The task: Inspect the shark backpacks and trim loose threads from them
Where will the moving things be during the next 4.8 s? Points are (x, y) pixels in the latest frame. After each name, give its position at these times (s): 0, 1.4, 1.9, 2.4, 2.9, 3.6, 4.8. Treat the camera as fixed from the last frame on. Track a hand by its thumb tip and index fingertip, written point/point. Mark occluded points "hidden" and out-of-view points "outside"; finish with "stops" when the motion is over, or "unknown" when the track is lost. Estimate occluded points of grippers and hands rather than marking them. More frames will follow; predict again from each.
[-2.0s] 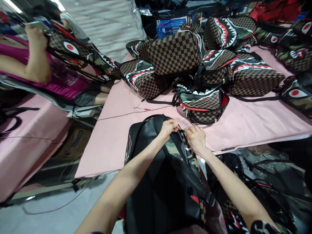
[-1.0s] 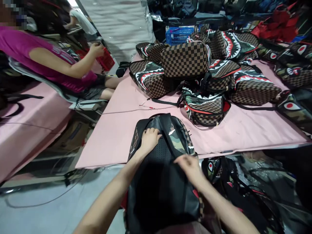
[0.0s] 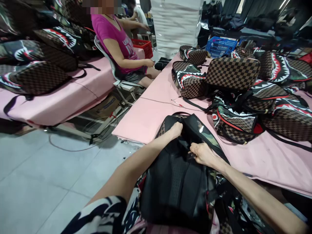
checkered camo shark backpack: (180, 170) (181, 173) (180, 173) (178, 177) (178, 177) (179, 176) (178, 174)
left hand: (187, 127)/(185, 127) (177, 168)/(176, 171) (177, 167)/(175, 171) (174, 161)/(179, 159) (175, 157)/(175, 161) (174, 156)/(176, 158) (173, 171)/(177, 170)
right hand: (194, 151)/(193, 153) (186, 161)/(186, 160) (181, 160)/(180, 160) (184, 153)/(184, 152) (186, 154)/(186, 152) (184, 158)/(184, 159) (185, 161)/(184, 160)

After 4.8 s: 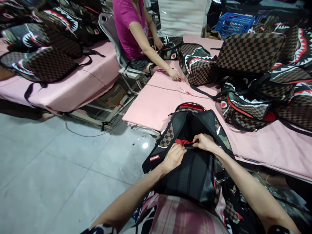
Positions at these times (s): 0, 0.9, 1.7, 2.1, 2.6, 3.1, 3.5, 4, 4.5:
small black thread snips: hidden (206, 133) hidden hidden (202, 134) (199, 132) (170, 167) (183, 156) (181, 142)
left hand: (183, 153)/(187, 153) (195, 134)/(190, 132) (189, 131)/(190, 133) (189, 131)/(190, 132) (177, 138)/(178, 136) (167, 123)/(168, 117) (161, 133)/(164, 125) (162, 137)/(166, 135) (161, 135)/(165, 135)
right hand: (194, 145)/(193, 144) (206, 135)/(206, 133) (199, 131)/(198, 131) (197, 129)/(196, 131) (204, 133)/(200, 127) (200, 133)/(197, 125) (167, 163)/(164, 162) (176, 156)/(175, 155) (177, 144)/(180, 139)

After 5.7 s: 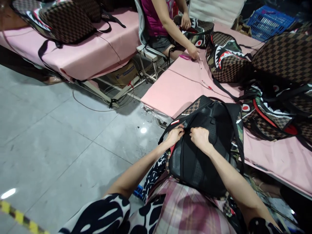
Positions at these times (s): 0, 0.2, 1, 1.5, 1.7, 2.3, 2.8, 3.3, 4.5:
checkered camo shark backpack: (205, 146) (204, 144) (216, 151) (216, 151) (213, 149) (212, 145) (229, 154) (233, 154) (228, 150)
small black thread snips: (189, 133) (211, 136) (232, 187) (248, 191) (235, 167) (217, 153) (252, 220) (243, 209) (259, 212)
left hand: (183, 132)/(186, 133) (176, 147)/(179, 144) unknown
right hand: (192, 133)/(192, 134) (208, 139)/(208, 135) (234, 194)/(228, 185) (249, 195)/(243, 191) (243, 170)/(237, 164) (221, 158)/(217, 155) (248, 211)/(239, 204) (242, 209)/(245, 199) (254, 205)/(250, 203)

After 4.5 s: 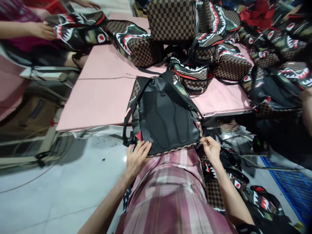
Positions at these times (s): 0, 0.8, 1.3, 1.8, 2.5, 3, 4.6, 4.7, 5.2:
checkered camo shark backpack: (166, 116) (163, 120) (158, 120) (159, 117) (152, 120) (151, 127) (147, 75) (127, 73) (40, 65)
small black thread snips: (207, 142) (205, 132) hidden hidden hidden (161, 138) hidden hidden hidden
left hand: (152, 155)/(152, 144) (158, 144)/(158, 142) (136, 146)/(137, 145) (129, 138)/(126, 147) (125, 140)/(125, 149) (131, 148)/(130, 157) unknown
right hand: (202, 140)/(201, 141) (198, 130)/(199, 131) unknown

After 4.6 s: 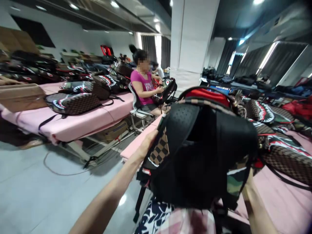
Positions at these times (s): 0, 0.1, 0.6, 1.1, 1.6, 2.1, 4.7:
checkered camo shark backpack: (200, 153) (193, 155) (191, 168) (194, 168) (184, 166) (179, 163) (241, 197)
small black thread snips: hidden hidden hidden (270, 129) (211, 218) (215, 203) hidden
right hand: (234, 160)/(228, 162) (232, 161)/(226, 159) (188, 133)/(176, 122) (243, 122)/(226, 121) (193, 204)/(199, 215) (200, 195)/(205, 202) unknown

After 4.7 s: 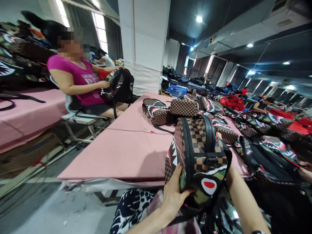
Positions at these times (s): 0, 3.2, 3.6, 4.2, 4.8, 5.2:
checkered camo shark backpack: (197, 162) (92, 151) stops
checkered camo shark backpack: hidden (180, 181) (167, 176) stops
small black thread snips: hidden hidden hidden (187, 171) (198, 175) (206, 178)

